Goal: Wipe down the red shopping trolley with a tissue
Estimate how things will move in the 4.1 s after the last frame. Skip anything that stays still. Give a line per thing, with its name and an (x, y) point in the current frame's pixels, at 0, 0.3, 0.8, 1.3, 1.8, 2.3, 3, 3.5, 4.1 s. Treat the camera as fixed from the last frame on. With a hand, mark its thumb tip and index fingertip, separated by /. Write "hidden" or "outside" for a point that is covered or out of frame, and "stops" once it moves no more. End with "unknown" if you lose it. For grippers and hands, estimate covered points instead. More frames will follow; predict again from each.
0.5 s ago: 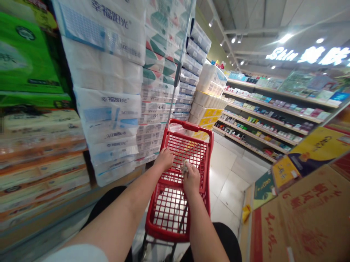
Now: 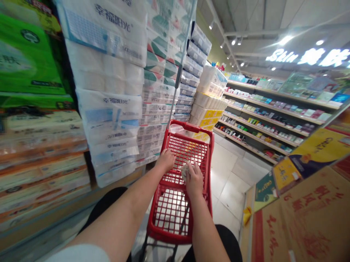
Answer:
crumpled white tissue: (185, 171) (189, 171) (184, 172) (176, 175) (174, 175) (182, 170) (197, 169) (186, 169) (195, 168)
right hand: (187, 172)/(187, 164) (187, 173)/(187, 166) (185, 173)/(183, 166) (180, 178)/(173, 170) (176, 178)/(171, 172) (184, 176)/(176, 169) (196, 174)/(193, 164) (192, 175)/(187, 166) (198, 174)/(195, 165)

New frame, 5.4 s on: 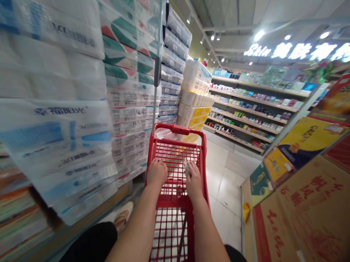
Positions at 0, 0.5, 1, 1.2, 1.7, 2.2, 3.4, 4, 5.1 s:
red shopping trolley: (175, 193) (170, 190) (171, 190) (171, 192) (173, 195) (172, 197) (172, 196) (173, 196) (174, 203)
crumpled white tissue: (187, 167) (177, 162) (183, 163) (173, 168) (181, 167) (183, 155) (181, 158) (180, 160) (180, 175)
left hand: (165, 164)/(165, 166) (161, 162)/(161, 163) (162, 162)/(162, 163) (162, 163)/(161, 164) (163, 166)/(163, 168) (162, 168)/(163, 170) (164, 167)/(164, 170) (164, 168)/(165, 170) (167, 171)/(167, 172)
right hand: (188, 173)/(185, 162) (183, 171)/(177, 161) (184, 174)/(179, 161) (181, 177)/(173, 165) (183, 172)/(177, 165) (187, 164)/(183, 155) (181, 168)/(174, 159) (181, 167)/(176, 160) unknown

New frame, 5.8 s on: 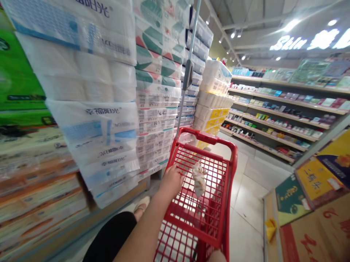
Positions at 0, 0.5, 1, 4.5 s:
red shopping trolley: (192, 209) (187, 208) (185, 199) (186, 210)
crumpled white tissue: (199, 179) (190, 183) (184, 170) (193, 179)
left hand: (184, 176)/(183, 177) (179, 176)/(176, 177) (176, 171)/(174, 171) (179, 170)/(176, 174)

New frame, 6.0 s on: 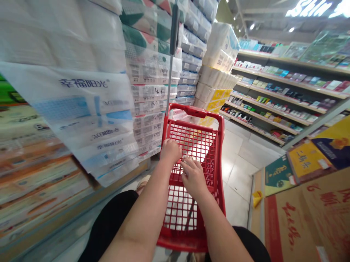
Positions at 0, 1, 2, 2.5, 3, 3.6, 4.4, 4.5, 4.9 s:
crumpled white tissue: (184, 164) (193, 163) (194, 158) (187, 161) (203, 159) (205, 160) (189, 169) (197, 165) (206, 165)
right hand: (187, 170)/(181, 161) (189, 169)/(190, 161) (192, 165)/(189, 155) (192, 169)/(184, 161) (200, 165)/(197, 155) (201, 164)/(199, 156) (195, 169)/(190, 167) (199, 167)/(195, 166) (203, 167)/(200, 169)

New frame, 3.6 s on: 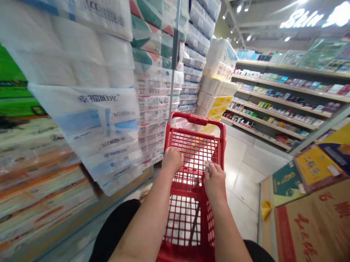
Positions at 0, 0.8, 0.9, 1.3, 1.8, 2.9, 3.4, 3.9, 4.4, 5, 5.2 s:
red shopping trolley: (191, 186) (191, 185) (191, 185) (192, 187) (192, 188) (202, 185) (213, 181) (220, 179) (218, 179) (217, 175) (216, 174)
crumpled white tissue: (208, 168) (192, 177) (200, 174) (209, 173) (200, 180) (236, 179) (247, 188) (238, 188) (240, 192) (212, 196) (214, 188)
left hand: (183, 154)/(181, 157) (183, 154)/(181, 157) (183, 154)/(181, 157) (184, 155)/(182, 159) (185, 156)/(183, 159) (203, 160)/(202, 159) (206, 200)/(211, 192) (199, 182)/(201, 181) (196, 180)/(200, 177) (188, 168)/(184, 169) (190, 169)/(182, 171)
right hand: (205, 172)/(202, 164) (199, 177)/(194, 175) (202, 175)/(198, 174) (207, 176)/(203, 177) (206, 178)/(202, 181) (237, 178)/(235, 183) (250, 186)/(244, 178) (241, 197)/(234, 183) (247, 200)/(236, 187) (218, 201)/(209, 192) (218, 196)/(212, 188)

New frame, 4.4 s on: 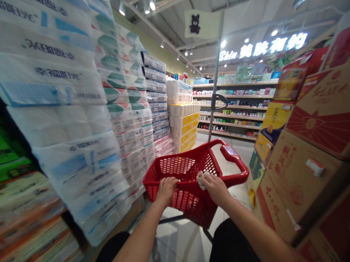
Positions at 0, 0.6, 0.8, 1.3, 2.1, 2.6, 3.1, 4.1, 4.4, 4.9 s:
red shopping trolley: (191, 178) (191, 176) (191, 176) (193, 168) (193, 164) (195, 164) stops
crumpled white tissue: (201, 180) (189, 194) (190, 186) (191, 181) (189, 179) (192, 174) (192, 177) (197, 173) (192, 176) (183, 173)
left hand: (175, 185)/(178, 182) (167, 179)/(166, 181) (169, 179)/(165, 184) (175, 174)/(173, 178) (177, 171)/(175, 175) (179, 170)/(176, 174) (180, 169)/(178, 173) (181, 166)/(179, 170) (179, 167)/(178, 172) (177, 169)/(178, 170)
right hand: (206, 183)/(199, 177) (194, 195)/(187, 191) (194, 192)/(189, 187) (195, 185)/(190, 179) (193, 181)/(188, 179) (195, 179)/(190, 176) (196, 177)/(191, 175) (201, 172)/(197, 171) (195, 175)/(190, 174) (187, 177)/(182, 174)

